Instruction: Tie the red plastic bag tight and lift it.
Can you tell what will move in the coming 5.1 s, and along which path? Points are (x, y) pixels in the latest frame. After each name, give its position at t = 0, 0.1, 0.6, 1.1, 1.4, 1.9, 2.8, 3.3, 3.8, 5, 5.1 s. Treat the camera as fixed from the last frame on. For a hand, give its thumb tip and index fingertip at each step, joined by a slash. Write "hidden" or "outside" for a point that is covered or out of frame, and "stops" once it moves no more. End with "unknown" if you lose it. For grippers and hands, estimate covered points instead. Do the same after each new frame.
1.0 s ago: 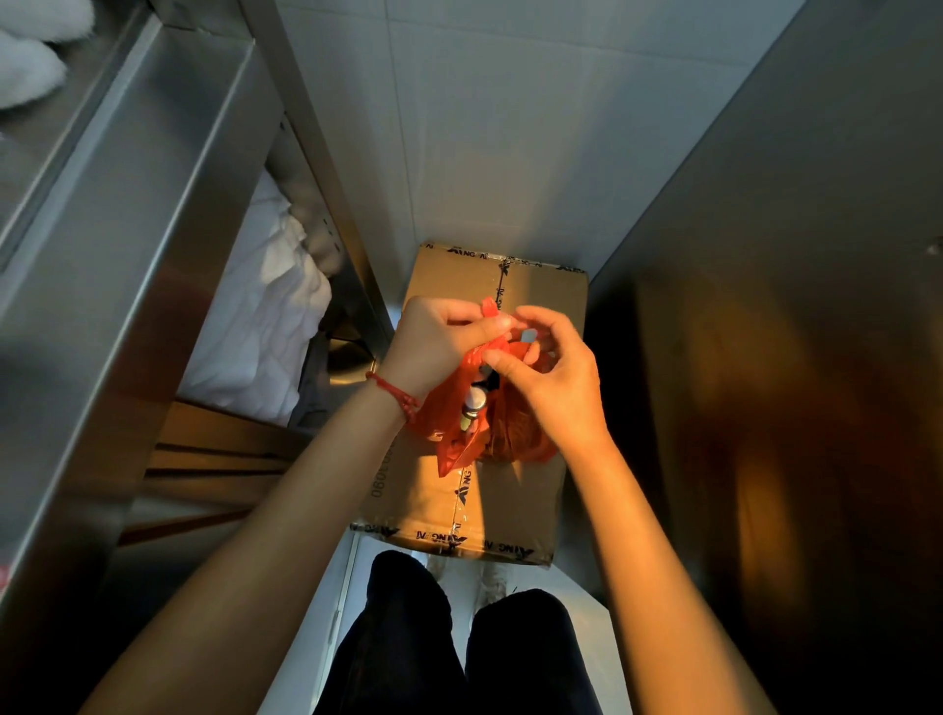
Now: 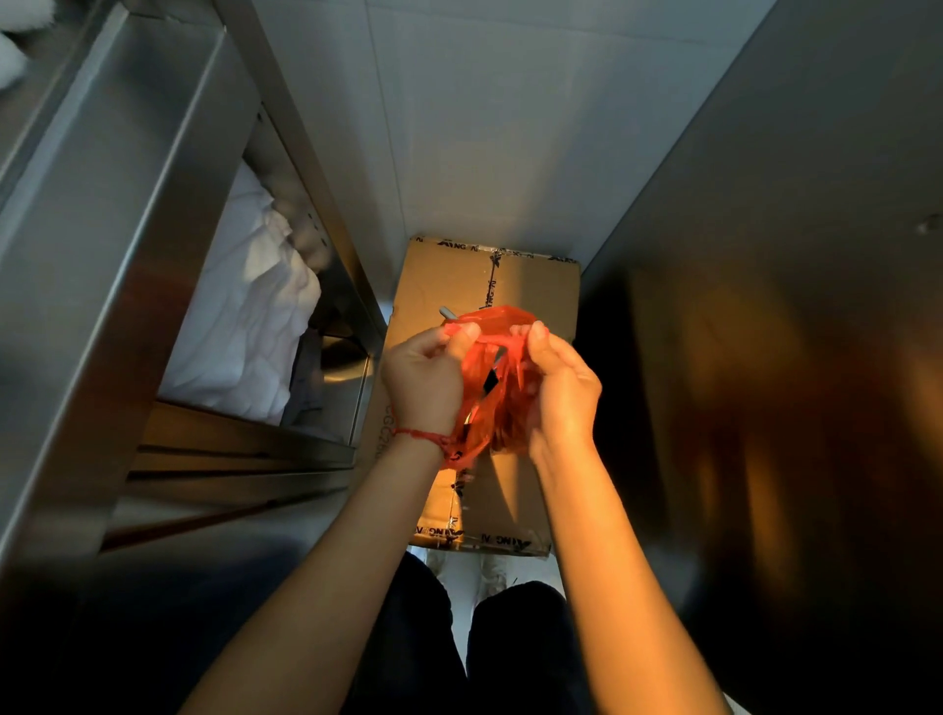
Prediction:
red plastic bag with bottles: (494, 391) (492, 388) (477, 395) (485, 397) (499, 404) (492, 416) (495, 566) outside outside outside hidden
left hand: (472, 324)/(479, 333) (449, 324)/(455, 327) (394, 346)/(400, 345) (463, 318)/(465, 322) (515, 319)/(512, 305) (522, 323)/(530, 330) (393, 532)/(391, 490) outside outside unknown
right hand: (524, 328)/(513, 330) (546, 332)/(533, 335) (574, 357)/(572, 360) (554, 325)/(554, 322) (520, 314)/(528, 298) (505, 366)/(498, 343) (495, 478)/(502, 500) (433, 683)/outside outside unknown

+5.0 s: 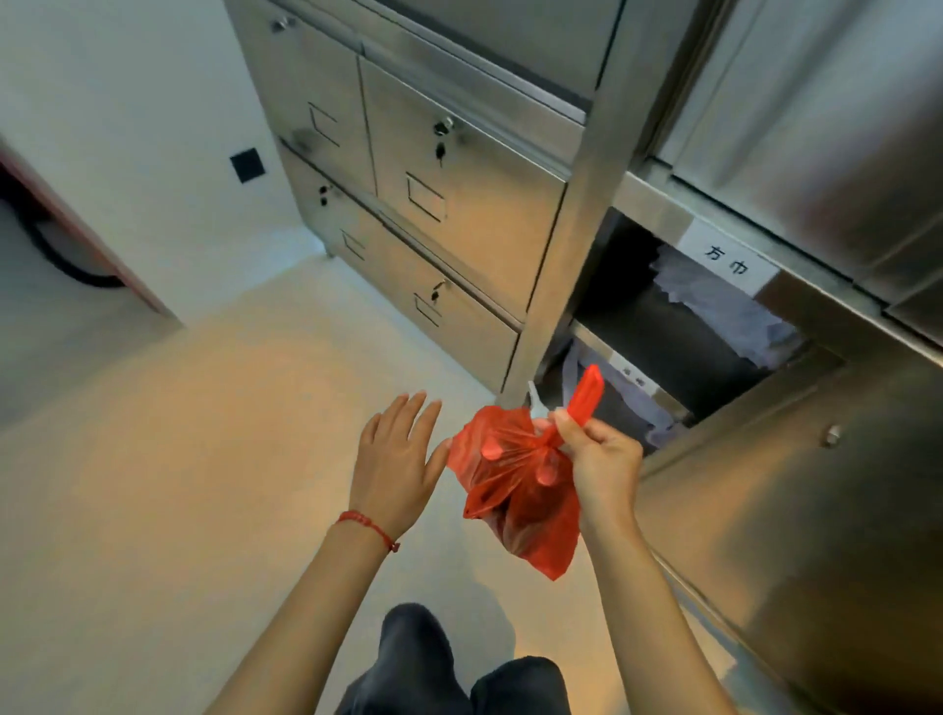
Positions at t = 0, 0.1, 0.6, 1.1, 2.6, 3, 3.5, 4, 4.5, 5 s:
red plastic bag with bottles: (519, 484) (473, 457) (339, 341) (281, 236) (258, 241) (265, 265) (275, 272) stops
left hand: (452, 434)/(433, 405) (388, 410)/(376, 384) (245, 306)/(230, 294) (195, 206)/(179, 206) (196, 210)/(194, 224) (220, 249)/(214, 251) (221, 252)/(218, 259) (231, 251)/(226, 255) (233, 252)/(226, 249) (207, 197)/(202, 199)
right hand: (551, 410)/(542, 416) (495, 378)/(485, 384) (319, 250)/(312, 254) (248, 156)/(241, 158) (242, 204)/(242, 207) (254, 233)/(252, 233) (265, 241)/(266, 243) (274, 244)/(276, 242) (269, 242)/(275, 241) (236, 196)/(244, 193)

